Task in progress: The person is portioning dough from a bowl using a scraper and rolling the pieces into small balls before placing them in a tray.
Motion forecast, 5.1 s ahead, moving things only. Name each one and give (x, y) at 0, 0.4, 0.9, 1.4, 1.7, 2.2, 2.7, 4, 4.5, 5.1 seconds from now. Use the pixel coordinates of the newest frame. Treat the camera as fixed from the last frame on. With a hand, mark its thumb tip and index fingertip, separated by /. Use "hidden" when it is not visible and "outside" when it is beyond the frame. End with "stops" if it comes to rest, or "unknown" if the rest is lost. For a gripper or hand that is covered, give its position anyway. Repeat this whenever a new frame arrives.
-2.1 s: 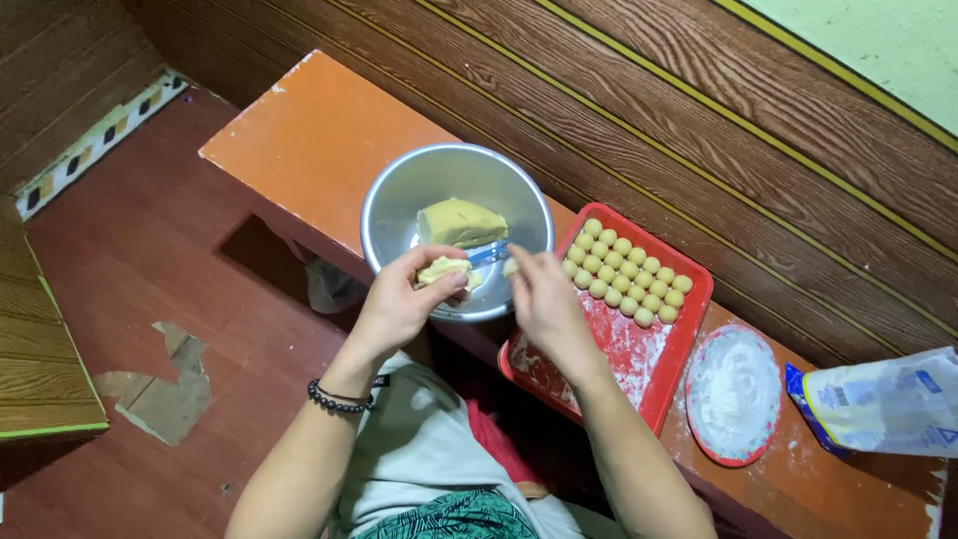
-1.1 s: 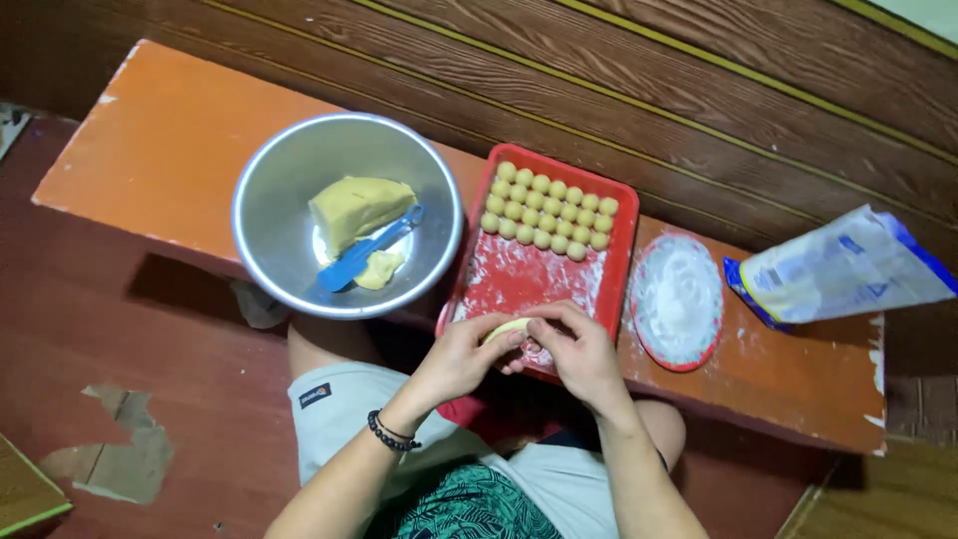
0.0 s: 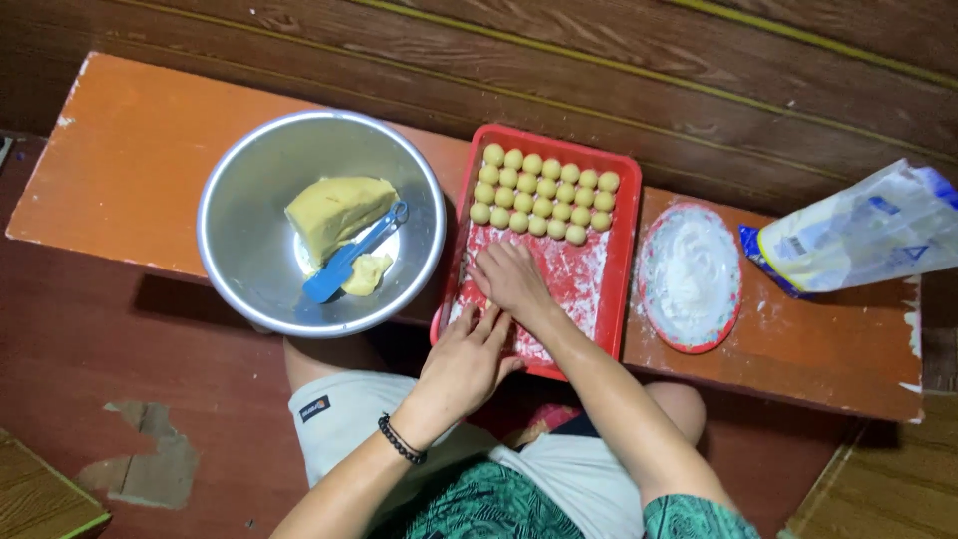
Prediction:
small piece of pale yellow dough: (491, 302) (495, 297) (498, 292) (499, 292) (502, 286) (497, 292) (489, 294) (528, 351) (559, 332) (567, 340)
left hand: (521, 360)/(509, 314) (524, 357)/(501, 315) (519, 357)/(501, 316) (520, 358)/(499, 319) (520, 357)/(502, 319) (519, 357)/(505, 325) (519, 355)/(503, 322) (512, 345)/(508, 337) (393, 273)/(389, 256) (387, 272)/(389, 260)
right hand: (469, 270)/(485, 268) (476, 262)/(491, 260) (481, 256)/(494, 256) (485, 251)/(499, 255) (515, 271)/(523, 264) (502, 288)/(499, 273) (491, 298)/(492, 291) (509, 352)/(514, 335) (561, 301)/(544, 319) (572, 301)/(561, 344)

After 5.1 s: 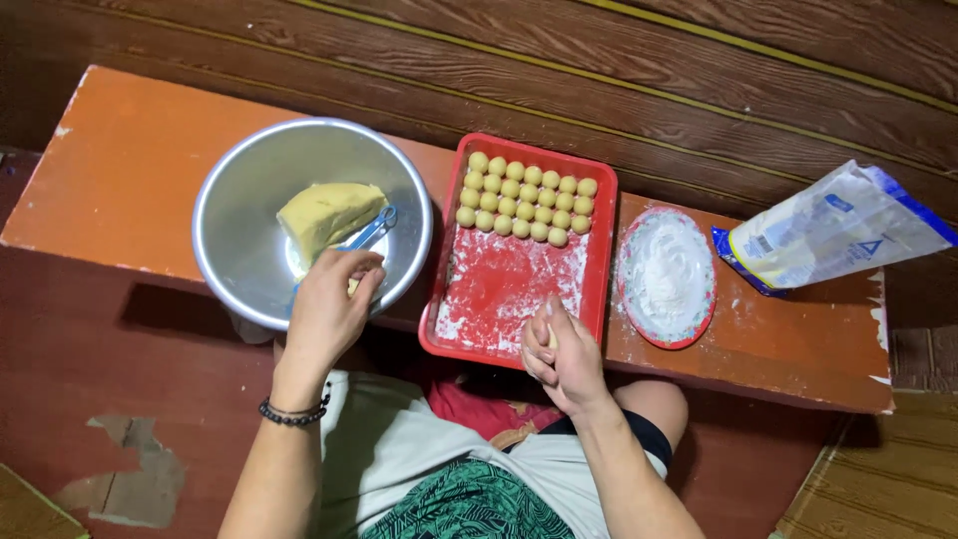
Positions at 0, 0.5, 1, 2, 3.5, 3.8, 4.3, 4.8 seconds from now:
small piece of pale yellow dough: (551, 335) (562, 325) (575, 311) (591, 312) (568, 294) (568, 292) (561, 291) (547, 299)
left hand: (377, 271)/(380, 260) (484, 293)/(528, 293) (598, 310)/(602, 283) (604, 330)/(596, 285) (563, 318)/(560, 298) (561, 309)/(559, 286) (556, 301)/(555, 279) (547, 294)/(548, 275)
right hand: (554, 298)/(545, 339) (491, 355)/(492, 296) (593, 300)/(599, 254) (594, 321)/(601, 300) (578, 279)/(582, 251) (565, 292)/(575, 268) (558, 314)/(560, 273) (558, 317)/(550, 280)

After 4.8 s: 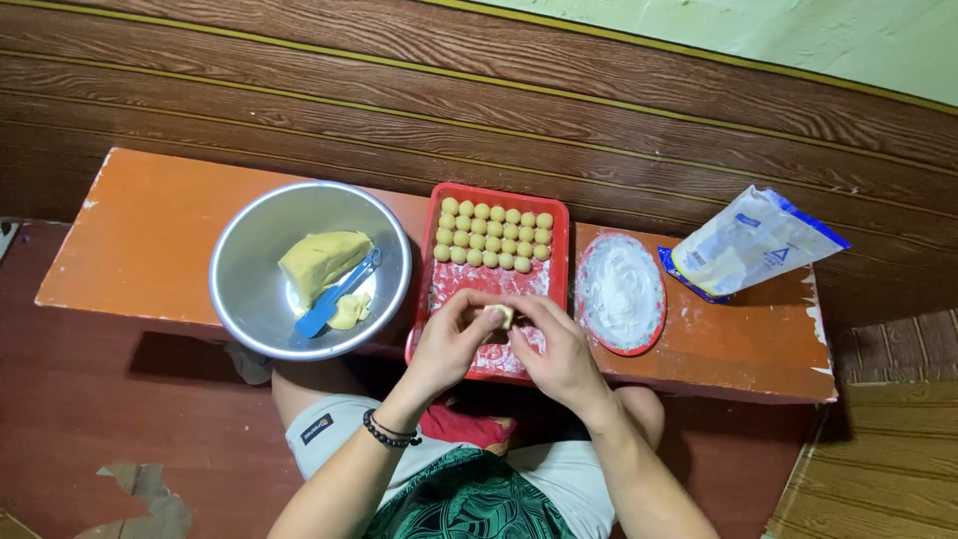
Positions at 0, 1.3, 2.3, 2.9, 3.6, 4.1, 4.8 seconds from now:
small piece of pale yellow dough: (500, 314) (515, 332) (530, 326) (511, 332) (524, 325) (524, 324) (510, 322)
left hand: (499, 310)/(501, 296) (516, 338)/(515, 331) (513, 321)/(516, 310) (514, 335)/(514, 322) (513, 339)/(521, 325) (521, 350)/(529, 339) (516, 333)/(522, 316)
right hand: (510, 328)/(499, 299) (523, 342)/(521, 319) (529, 336)/(533, 316) (519, 342)/(520, 322) (547, 312)/(547, 285) (525, 317)/(523, 298) (542, 326)/(530, 298)

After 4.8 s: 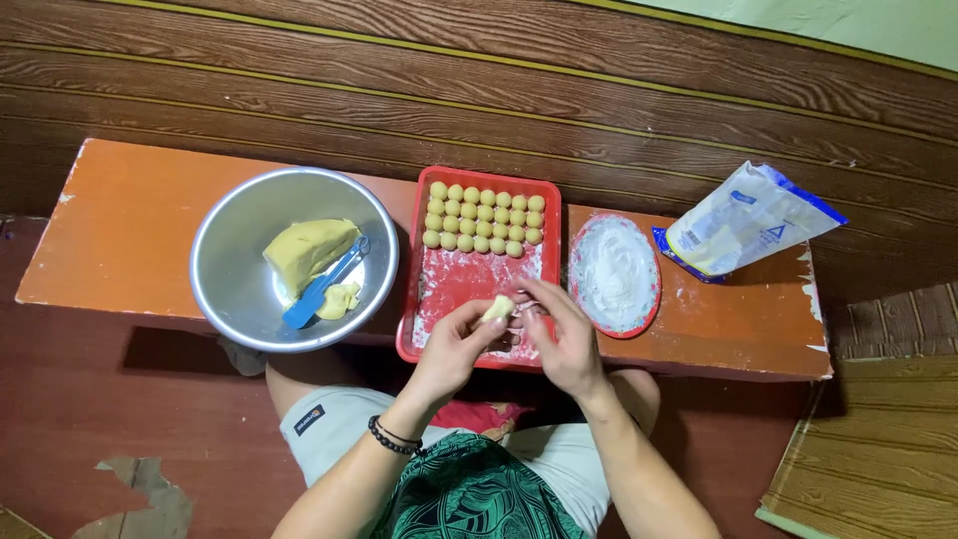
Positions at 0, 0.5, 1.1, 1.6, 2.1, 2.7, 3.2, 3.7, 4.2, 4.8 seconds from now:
left hand: (504, 319)/(510, 301) (514, 324)/(519, 318) (514, 320)/(517, 316) (517, 319)/(516, 327) (516, 320)/(521, 323) (495, 301)/(516, 307) (508, 323)/(512, 308) (515, 326)/(511, 326) (512, 327)/(518, 318) (496, 307)/(505, 300)
right hand: (529, 311)/(517, 283) (508, 312)/(508, 296) (514, 308)/(512, 291) (511, 307)/(513, 287) (520, 299)/(521, 283) (504, 315)/(506, 301) (505, 326)/(505, 307) (513, 304)/(510, 295) (517, 301)/(515, 286) (496, 328)/(492, 306)

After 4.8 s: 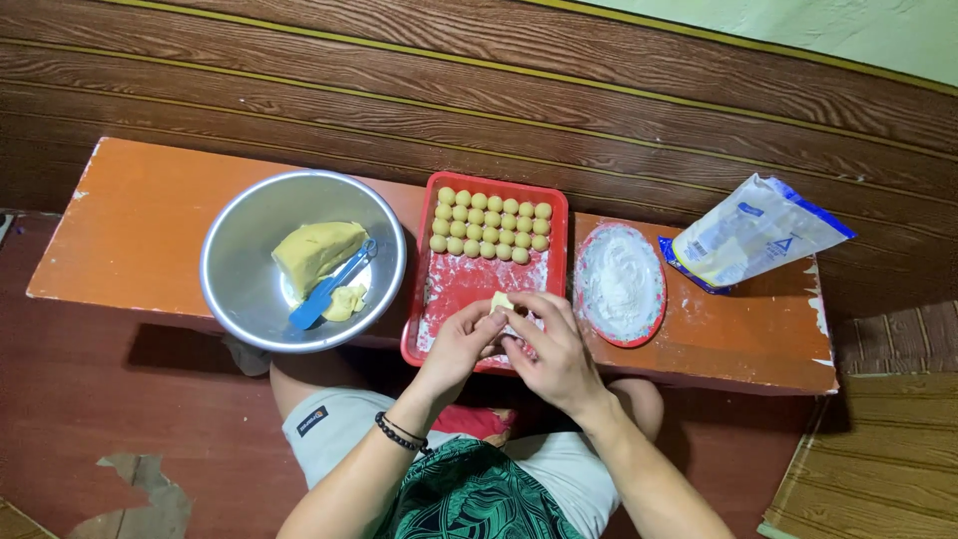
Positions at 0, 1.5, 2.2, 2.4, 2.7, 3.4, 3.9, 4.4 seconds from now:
small piece of pale yellow dough: (501, 302) (513, 305) (517, 302) (523, 299) (508, 313) (512, 310) (518, 320) (510, 319)
left hand: (503, 312)/(511, 305) (515, 318)/(511, 301) (501, 315)/(502, 294) (505, 315)/(513, 302) (510, 321)/(497, 286) (516, 320)/(509, 310) (506, 318)/(510, 312) (514, 327)/(509, 303)
right hand: (502, 333)/(499, 311) (525, 315)/(517, 291) (535, 300)/(533, 284) (535, 296)/(540, 279) (524, 318)/(514, 298) (518, 320)/(514, 301) (528, 324)/(520, 306) (521, 327)/(524, 306)

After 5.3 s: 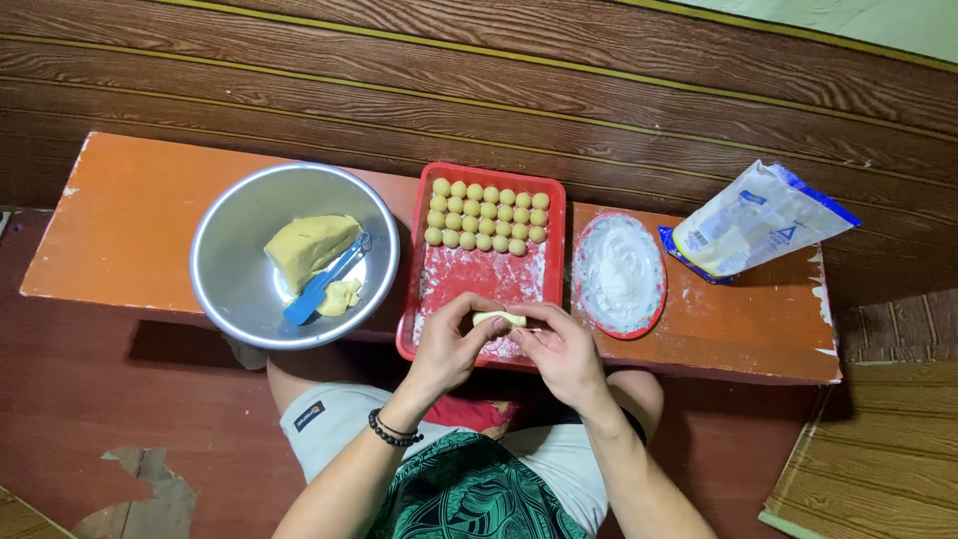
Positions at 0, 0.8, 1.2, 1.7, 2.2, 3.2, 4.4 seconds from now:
small piece of pale yellow dough: (500, 319) (512, 314) (516, 289) (509, 277) (502, 311) (509, 314) (500, 311)
left hand: (505, 319)/(502, 307) (491, 321)/(495, 301) (485, 298)/(483, 278) (506, 327)/(511, 291) (513, 317)/(510, 298) (491, 321)/(496, 302) (512, 315)/(506, 299)
right hand: (514, 332)/(510, 308) (541, 310)/(540, 288) (545, 300)/(552, 280) (506, 313)/(522, 277) (507, 329)/(514, 298) (531, 313)/(533, 291) (506, 332)/(513, 301)

